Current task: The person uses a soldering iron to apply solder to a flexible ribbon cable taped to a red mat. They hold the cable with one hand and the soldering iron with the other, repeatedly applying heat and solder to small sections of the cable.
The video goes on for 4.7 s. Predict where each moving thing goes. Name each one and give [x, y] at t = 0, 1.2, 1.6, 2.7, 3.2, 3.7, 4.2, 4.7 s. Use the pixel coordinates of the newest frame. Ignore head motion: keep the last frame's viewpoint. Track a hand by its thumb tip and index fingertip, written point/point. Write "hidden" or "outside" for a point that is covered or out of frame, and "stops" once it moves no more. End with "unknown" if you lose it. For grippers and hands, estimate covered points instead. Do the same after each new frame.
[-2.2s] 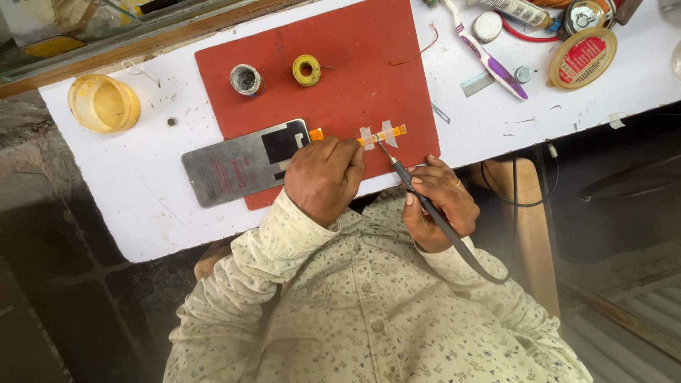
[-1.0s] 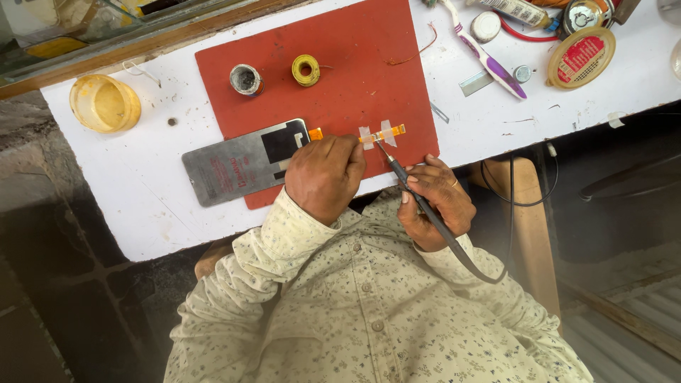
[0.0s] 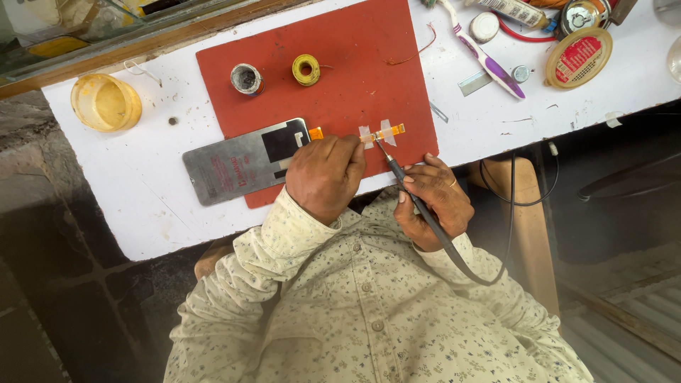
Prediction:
black soldering iron: [417, 202] [415, 201] [415, 200] [418, 197] [418, 198] [425, 198] [431, 195] [436, 190]
right hand: [402, 189]/[407, 180] [400, 187]/[406, 178] [400, 187]/[405, 178] [402, 186]/[407, 176] [401, 185]/[407, 176] [410, 186]/[418, 176] [415, 183]/[424, 172] [420, 180]/[430, 169]

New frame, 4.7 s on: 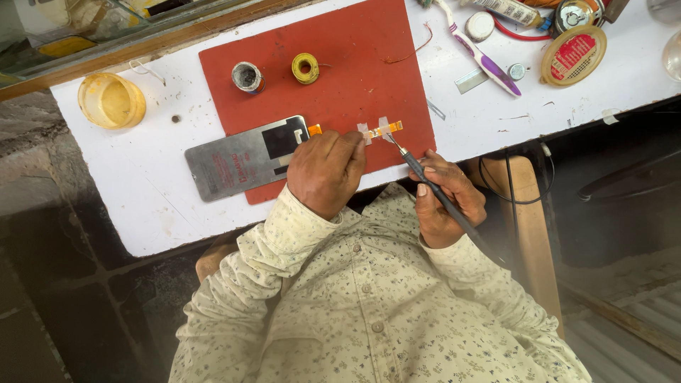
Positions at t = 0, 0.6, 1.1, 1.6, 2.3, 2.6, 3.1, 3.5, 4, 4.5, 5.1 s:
black soldering iron: [436, 190] [495, 144] [510, 117] [462, 65] [441, 69] [422, 88] [435, 89] stops
small steel scalpel blade: [436, 110] [436, 110] [436, 110] [436, 110] [436, 110] [436, 110] [436, 110] [436, 109] [440, 124] [442, 155] [419, 155]
left hand: [364, 144]/[358, 142] [356, 146]/[350, 145] [356, 145]/[350, 145] [358, 143]/[351, 144] [359, 145]/[352, 146] [357, 146]/[351, 146] [356, 146]/[350, 146] [357, 146]/[351, 146] [359, 146]/[351, 146] [366, 158]/[361, 158] [365, 153]/[360, 153]
right hand: [420, 181]/[429, 170] [495, 144]/[507, 133] [507, 109]/[501, 103] [487, 61]/[448, 61] [499, 94]/[470, 105] [457, 134]/[458, 121] [446, 129]/[440, 107] [447, 129]/[447, 117] [453, 155]/[448, 127] [445, 162]/[448, 157] [426, 163]/[430, 157]

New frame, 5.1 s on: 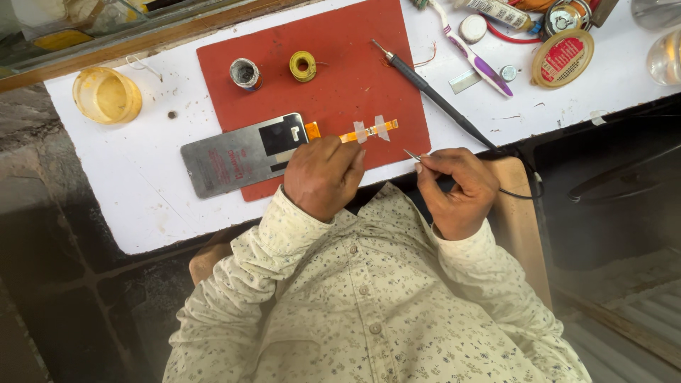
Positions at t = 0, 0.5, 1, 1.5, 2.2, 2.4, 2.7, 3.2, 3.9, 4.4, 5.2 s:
black soldering iron: [430, 91] [430, 91] [430, 91] [430, 91] [430, 91] [429, 92] [462, 109] [476, 155] [410, 144] [455, 180] [437, 195]
small steel scalpel blade: [414, 156] [411, 146] [408, 143] stops
left hand: [360, 154]/[355, 154] [354, 146]/[350, 144] [359, 139]/[355, 134] [349, 141]/[343, 141] [346, 141]/[342, 140] [350, 140]/[343, 139] [352, 138]/[347, 133] [357, 136]/[351, 136] [393, 172]/[382, 145] [462, 191]/[471, 194] [357, 143]/[355, 132]
right hand: [421, 165]/[425, 159] [415, 150]/[417, 146] [412, 150]/[412, 143] [413, 149]/[412, 143] [442, 130]/[455, 108] [441, 125]/[453, 102] [469, 134]/[471, 120] [488, 199]/[481, 175] [434, 164]/[445, 158] [439, 245]/[466, 209] [425, 195]/[434, 179]

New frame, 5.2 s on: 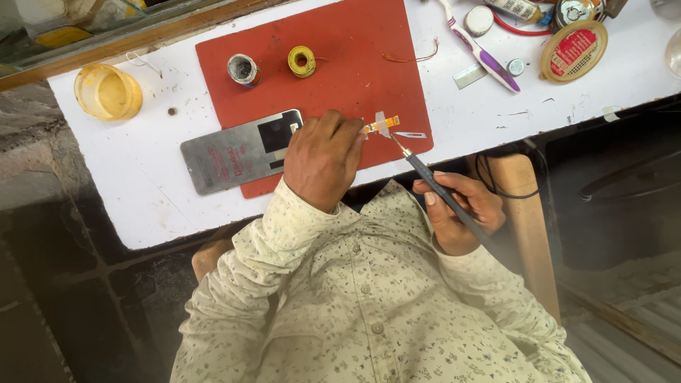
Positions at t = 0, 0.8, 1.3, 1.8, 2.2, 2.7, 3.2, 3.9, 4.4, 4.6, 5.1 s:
black soldering iron: [442, 193] [425, 198] [420, 197] [419, 197] [412, 200] [412, 199] [412, 199] [414, 198] [426, 196] stops
right hand: [431, 192]/[440, 175] [408, 185]/[415, 174] [405, 183]/[412, 173] [404, 182]/[411, 172] [399, 184]/[404, 174] [400, 186]/[405, 176] [399, 187]/[405, 177] [401, 185]/[406, 177] [411, 185]/[419, 174] stops

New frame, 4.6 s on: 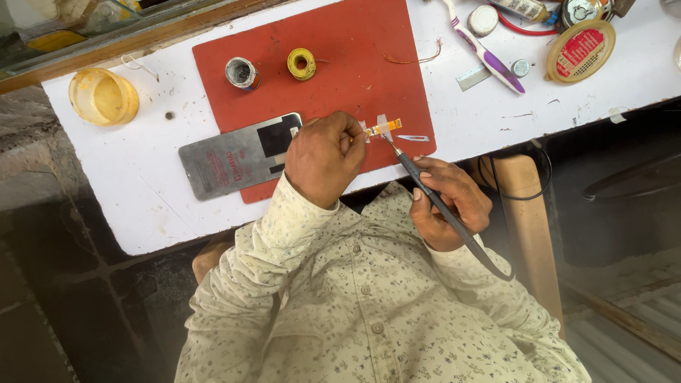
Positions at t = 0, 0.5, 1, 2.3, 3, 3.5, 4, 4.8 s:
black soldering iron: [433, 197] [431, 197] [424, 198] [422, 197] [419, 197] hidden hidden [516, 203]
right hand: [416, 186]/[425, 175] [415, 186]/[424, 174] [408, 186]/[417, 176] [406, 182]/[413, 174] [403, 184]/[410, 173] [563, 302]/[587, 291] outside [489, 197]/[497, 175]

